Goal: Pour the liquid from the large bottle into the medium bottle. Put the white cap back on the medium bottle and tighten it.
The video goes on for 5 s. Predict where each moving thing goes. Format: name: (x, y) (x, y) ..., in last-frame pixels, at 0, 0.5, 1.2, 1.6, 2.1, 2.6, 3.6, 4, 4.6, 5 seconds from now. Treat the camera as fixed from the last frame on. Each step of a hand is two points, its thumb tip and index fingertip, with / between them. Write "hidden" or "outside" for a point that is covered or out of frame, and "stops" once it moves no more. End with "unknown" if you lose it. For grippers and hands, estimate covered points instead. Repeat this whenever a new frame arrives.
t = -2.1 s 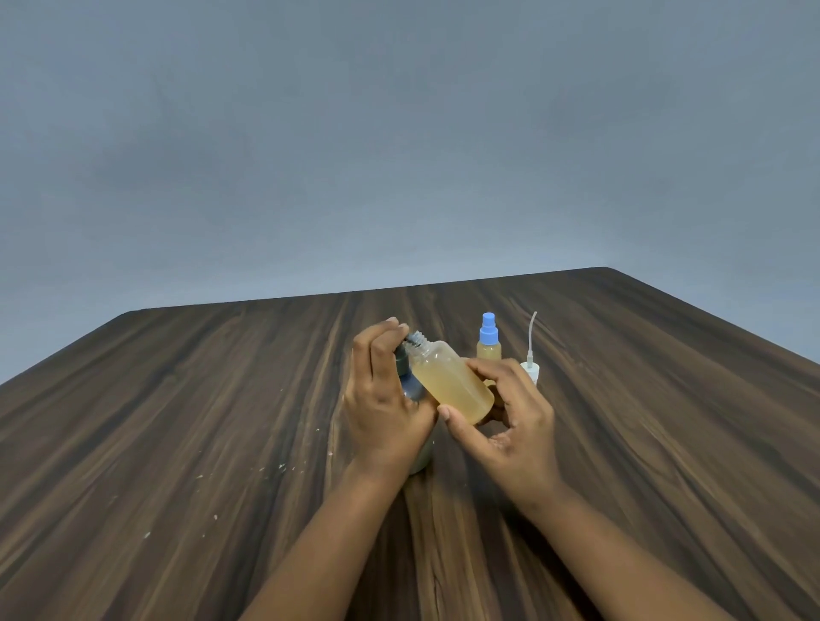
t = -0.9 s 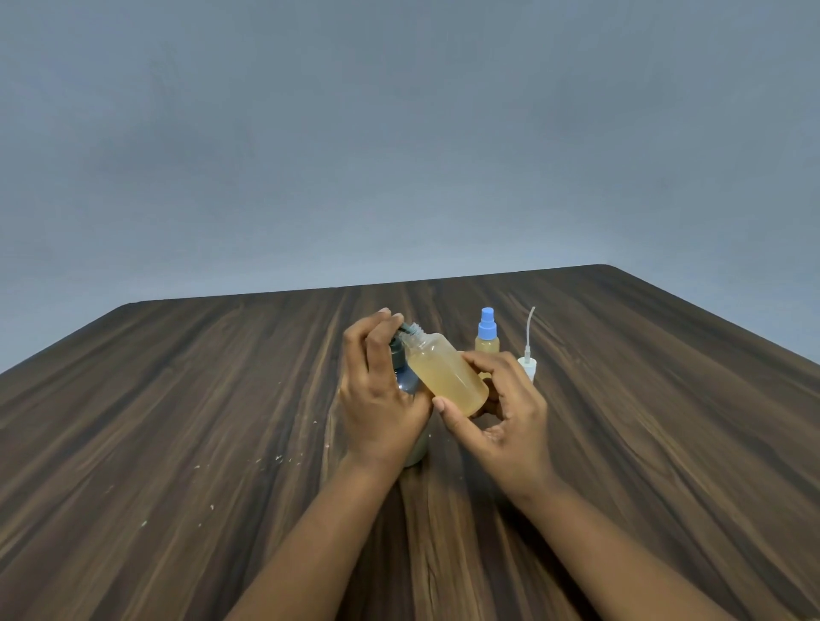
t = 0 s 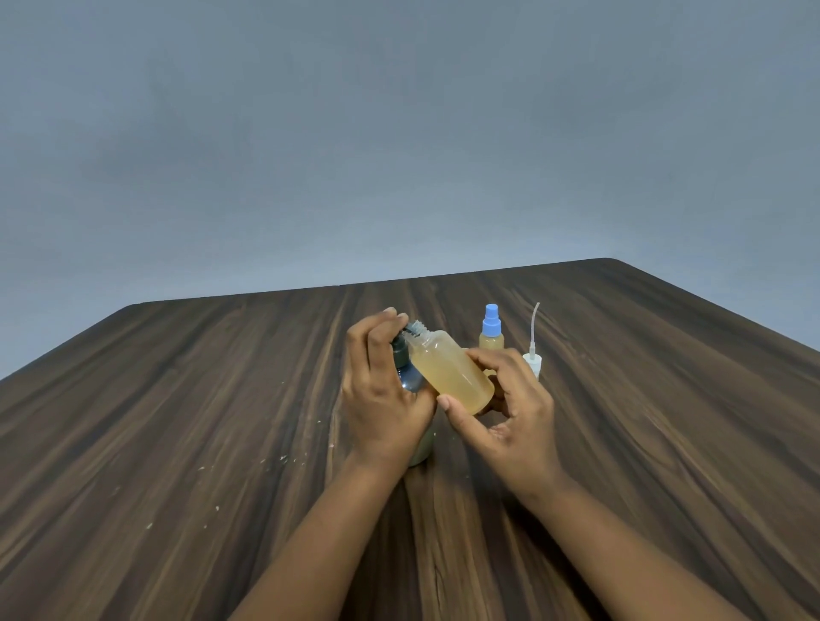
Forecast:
large blue pump bottle: (411, 384) (411, 384) (411, 384) (411, 382) (412, 381) (394, 369) (387, 388) stops
medium clear bottle: (450, 370) (449, 370) (450, 371) (451, 369) (452, 368) (438, 371) (471, 369) (466, 391) (478, 403) (479, 404)
white spray cap with tube: (533, 364) (533, 364) (533, 364) (533, 364) (533, 364) (533, 364) (533, 364) (533, 364) (535, 359) (569, 332)
left hand: (431, 363)/(400, 313) (433, 365)/(401, 313) (432, 366)/(403, 311) (433, 365)/(401, 316) (432, 369)/(401, 315) (410, 345)/(373, 294) (496, 387)/(473, 350) (486, 396)/(473, 376) (499, 410)/(482, 393) (499, 411)/(482, 393)
right hand: (442, 392)/(461, 354) (443, 391)/(459, 353) (444, 392)/(460, 354) (444, 391)/(461, 353) (445, 389)/(462, 351) (437, 392)/(442, 361) (461, 396)/(479, 367) (500, 390)/(494, 379) (521, 355)/(551, 343) (544, 332)/(574, 304)

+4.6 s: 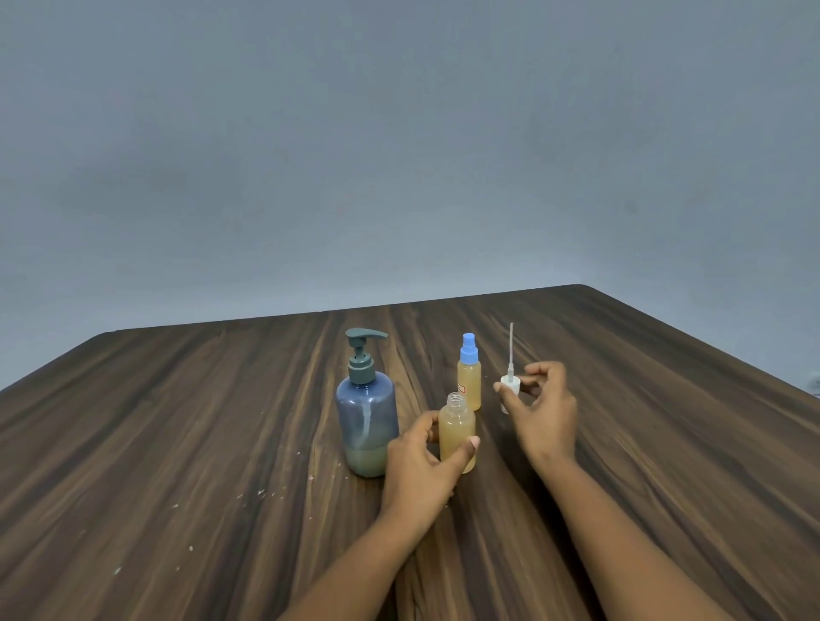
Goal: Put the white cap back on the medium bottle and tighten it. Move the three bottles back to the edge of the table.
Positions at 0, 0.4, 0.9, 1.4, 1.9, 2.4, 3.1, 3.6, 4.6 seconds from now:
white spray cap with tube: (510, 387) (539, 362) (542, 365) (496, 365) (455, 384) (454, 385) (455, 386) (457, 390) (448, 381)
left hand: (477, 437)/(460, 421) (477, 438)/(460, 421) (478, 437)/(461, 419) (478, 437)/(463, 422) (468, 449)/(463, 430) (458, 452)/(458, 435) (455, 453)/(458, 435) (460, 446)/(458, 428) (443, 424)/(442, 427)
right hand: (497, 383)/(525, 370) (517, 361)/(543, 335) (541, 360)/(563, 337) (491, 370)/(508, 313) (447, 397)/(447, 365) (446, 398)/(464, 344) (442, 400)/(468, 344) (435, 408)/(465, 351) (429, 409)/(460, 372)

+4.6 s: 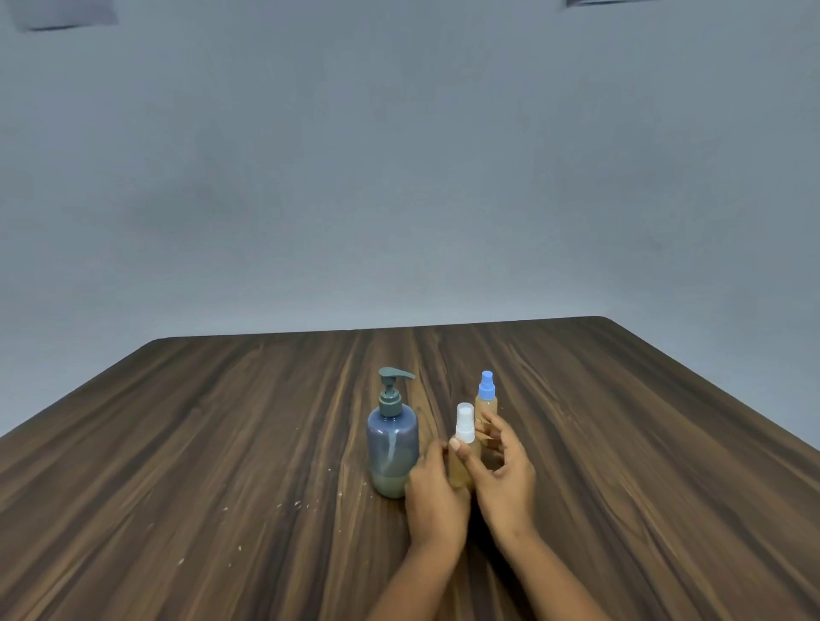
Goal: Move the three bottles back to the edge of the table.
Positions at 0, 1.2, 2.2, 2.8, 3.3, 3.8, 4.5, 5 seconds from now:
large blue pump bottle: (392, 444) (393, 432) (383, 355) (390, 322) (392, 310) stops
medium clear bottle: (461, 461) (457, 429) (432, 370) (423, 338) (421, 323) (419, 317) stops
white spray cap with tube: (465, 424) (457, 396) (434, 349) (424, 321) (422, 309) (420, 303) stops
small bottle with blue cap: (486, 405) (483, 405) (455, 358) (442, 328) (438, 316) (436, 309) stops
left hand: (459, 456)/(458, 459) (422, 456)/(368, 425) (405, 369)/(369, 358) (409, 333)/(379, 326) (408, 317)/(380, 315) (405, 312)/(379, 310) (407, 311)/(379, 314) (406, 324)/(379, 314)
right hand: (447, 443)/(477, 411) (451, 442)/(466, 417) (423, 382)/(439, 369) (417, 347)/(429, 336) (414, 330)/(427, 324) (412, 322)/(426, 319) (410, 323)/(424, 317) (415, 328)/(432, 320)

